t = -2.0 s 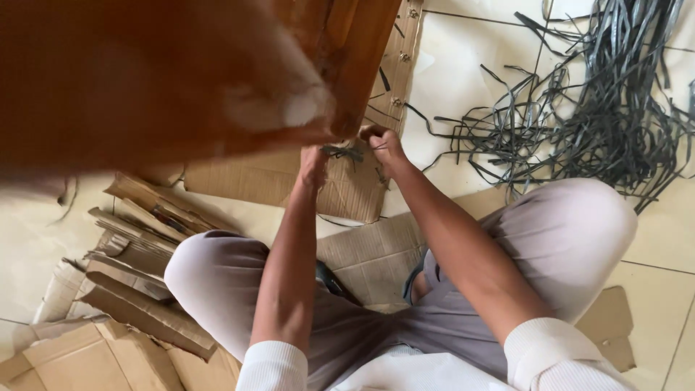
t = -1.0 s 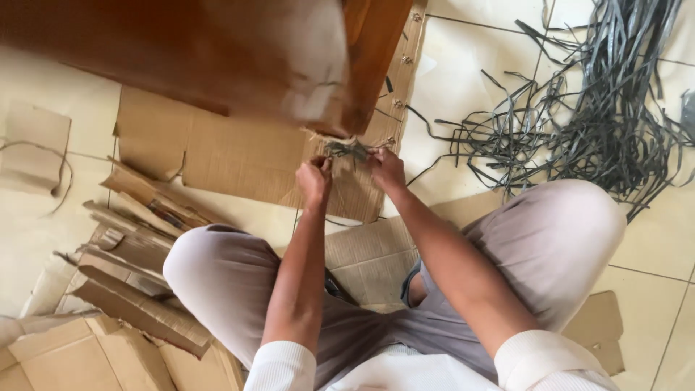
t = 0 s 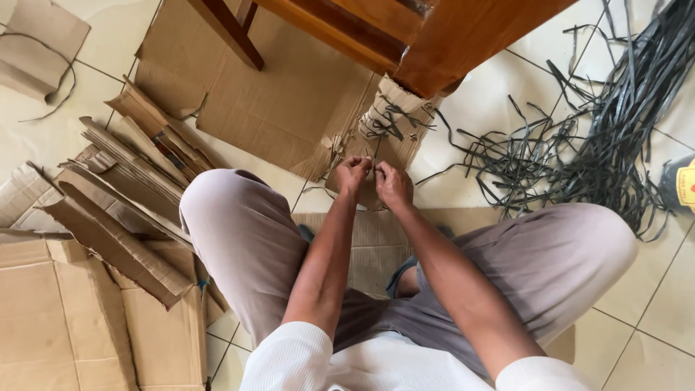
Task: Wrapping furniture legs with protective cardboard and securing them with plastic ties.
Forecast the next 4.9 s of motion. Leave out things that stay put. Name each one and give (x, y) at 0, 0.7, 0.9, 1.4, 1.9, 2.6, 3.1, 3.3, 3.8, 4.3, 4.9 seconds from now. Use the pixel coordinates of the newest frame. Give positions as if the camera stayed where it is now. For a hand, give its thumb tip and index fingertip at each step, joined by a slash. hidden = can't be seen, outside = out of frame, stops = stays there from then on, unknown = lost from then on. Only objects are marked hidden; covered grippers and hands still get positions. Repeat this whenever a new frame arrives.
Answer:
black plastic tie: (372, 159) (374, 158) (376, 157) (375, 157) (374, 155) (371, 150) (372, 148) (370, 147) (370, 139) (372, 133) (371, 131)
left hand: (369, 158)/(367, 160) (373, 163)/(370, 164) (375, 163)/(370, 163) (371, 166)/(372, 163) (372, 169)/(372, 167) (365, 150)/(369, 143) (370, 151)/(371, 148) (367, 153)/(371, 146) (352, 148)/(350, 147) (345, 141)/(343, 145) (346, 144)/(344, 147)
right hand: (376, 171)/(378, 168) (376, 176)/(376, 172) (385, 160)/(387, 157) (375, 153)/(378, 150) (378, 159)/(377, 153) (376, 155)/(376, 151) (376, 149)/(378, 150) (371, 152)/(373, 151) (386, 142)/(388, 140) (400, 133)/(408, 132) (397, 141)/(391, 136)

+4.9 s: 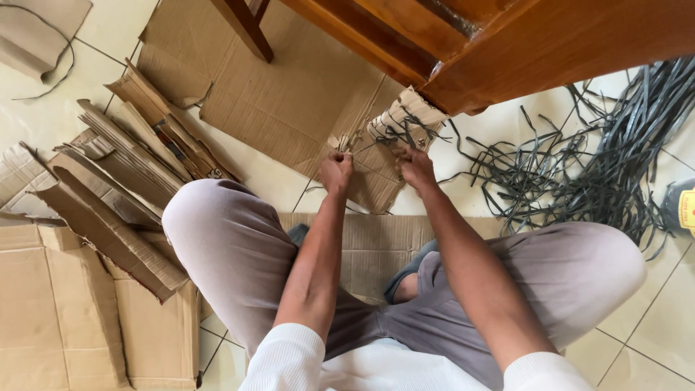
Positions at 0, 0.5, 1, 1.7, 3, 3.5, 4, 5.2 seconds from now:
left hand: (348, 154)/(345, 156) (371, 172)/(368, 176) (354, 143)/(355, 139) (372, 146)/(371, 152) (374, 153)/(376, 149) (373, 150)/(373, 150) (365, 142)/(368, 146) (365, 148)/(362, 130)
right hand: (400, 156)/(395, 150) (382, 161)/(374, 148) (375, 157)/(375, 152) (376, 157)/(378, 153) (376, 158)/(379, 154) (377, 158)/(377, 154) (391, 155)/(396, 155) (400, 137)/(405, 138)

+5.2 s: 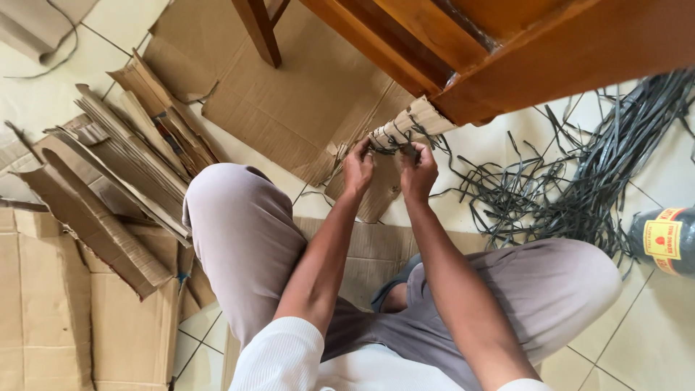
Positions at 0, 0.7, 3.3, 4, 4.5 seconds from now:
wooden chair: (478, 46) (478, 46) (438, 6) (455, 6) outside
left hand: (368, 154)/(368, 136) (340, 74)/(336, 53) (388, 75)/(359, 34) (384, 94)/(357, 72) (409, 94)/(395, 64)
right hand: (405, 145)/(409, 147) (526, 107)/(510, 106) outside (499, 69)/(562, 36) (540, 26)/outside

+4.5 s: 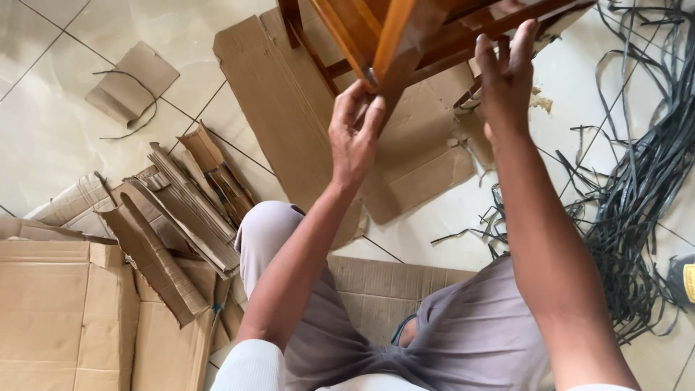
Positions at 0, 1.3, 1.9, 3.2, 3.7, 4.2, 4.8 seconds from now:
wooden chair: (413, 33) (435, 71) stops
plain folded cardboard strip: (206, 152) (206, 152) (206, 152) (230, 179) (247, 191) (377, 197) (446, 179)
printed cardboard strip: (228, 189) (228, 189) (228, 189) (283, 212) (318, 243) (277, 212) (277, 212)
left hand: (378, 102)/(367, 80) (393, 162)/(396, 142) (349, 202)/(346, 190) (272, 202)/(262, 202) (305, 230)/(310, 222) (347, 252)/(348, 251) (382, 201)/(386, 182)
right hand: (484, 41)/(535, 16) (437, 152)/(435, 152) (352, 254)/(362, 220) (359, 263)/(363, 249) (364, 249)/(366, 239) (362, 228)/(379, 192) (419, 202)/(441, 182)

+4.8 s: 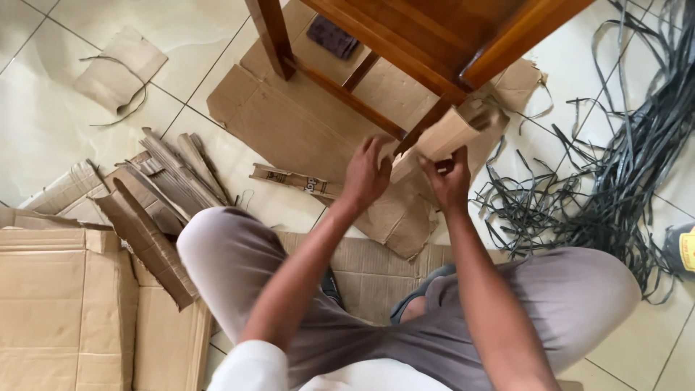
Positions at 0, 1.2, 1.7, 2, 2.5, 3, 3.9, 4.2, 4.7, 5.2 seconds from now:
plain folded cardboard strip: (447, 136) (433, 106) (434, 110) (432, 113) (428, 111) (419, 110) stops
black plastic tie: hidden hidden hidden hidden hidden hidden hidden hidden (497, 161) (487, 145)
left hand: (387, 158)/(391, 138) (446, 116)/(419, 84) (454, 117)/(428, 76) (453, 116)/(444, 98) (456, 111)/(435, 93) (423, 140)/(387, 102) (437, 208)/(440, 185) (436, 207)/(438, 183) (443, 192)/(445, 173) (479, 144)/(484, 138)
right hand: (422, 158)/(444, 138) (415, 118)/(428, 103) (424, 113)/(422, 101) (412, 124)/(422, 106) (414, 142)/(426, 124) (414, 148)/(449, 112) (477, 210)/(489, 205) (481, 191)/(490, 182) (507, 161)/(504, 172) (498, 145)/(488, 144)

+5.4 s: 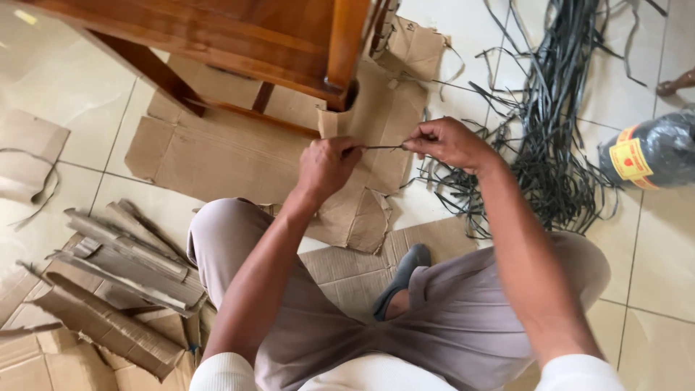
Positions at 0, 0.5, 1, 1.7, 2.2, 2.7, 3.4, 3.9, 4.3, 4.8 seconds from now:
plain folded cardboard strip: (335, 122) (335, 122) (343, 128) (351, 131) (343, 128) stops
black plastic tie: (386, 147) (405, 89) (372, 123) (327, 135) (321, 142) (313, 136) (325, 148) (340, 136) (342, 142) (342, 145)
left hand: (363, 148)/(360, 146) (338, 150)/(308, 107) (351, 143)/(316, 109) (349, 154)/(331, 111) (329, 130)/(332, 112) (318, 129)/(326, 128) (331, 141)/(332, 136) (333, 142)/(332, 140) (335, 149)/(334, 144) (345, 163)/(342, 159)
right hand: (409, 148)/(406, 148) (420, 99)/(424, 96) (356, 134)/(356, 105) (345, 146)/(341, 119) (341, 140)/(338, 118) (329, 132)/(338, 111) (326, 123)/(342, 107) (355, 137)/(355, 137) (354, 139)/(352, 142) (348, 136)/(345, 143)

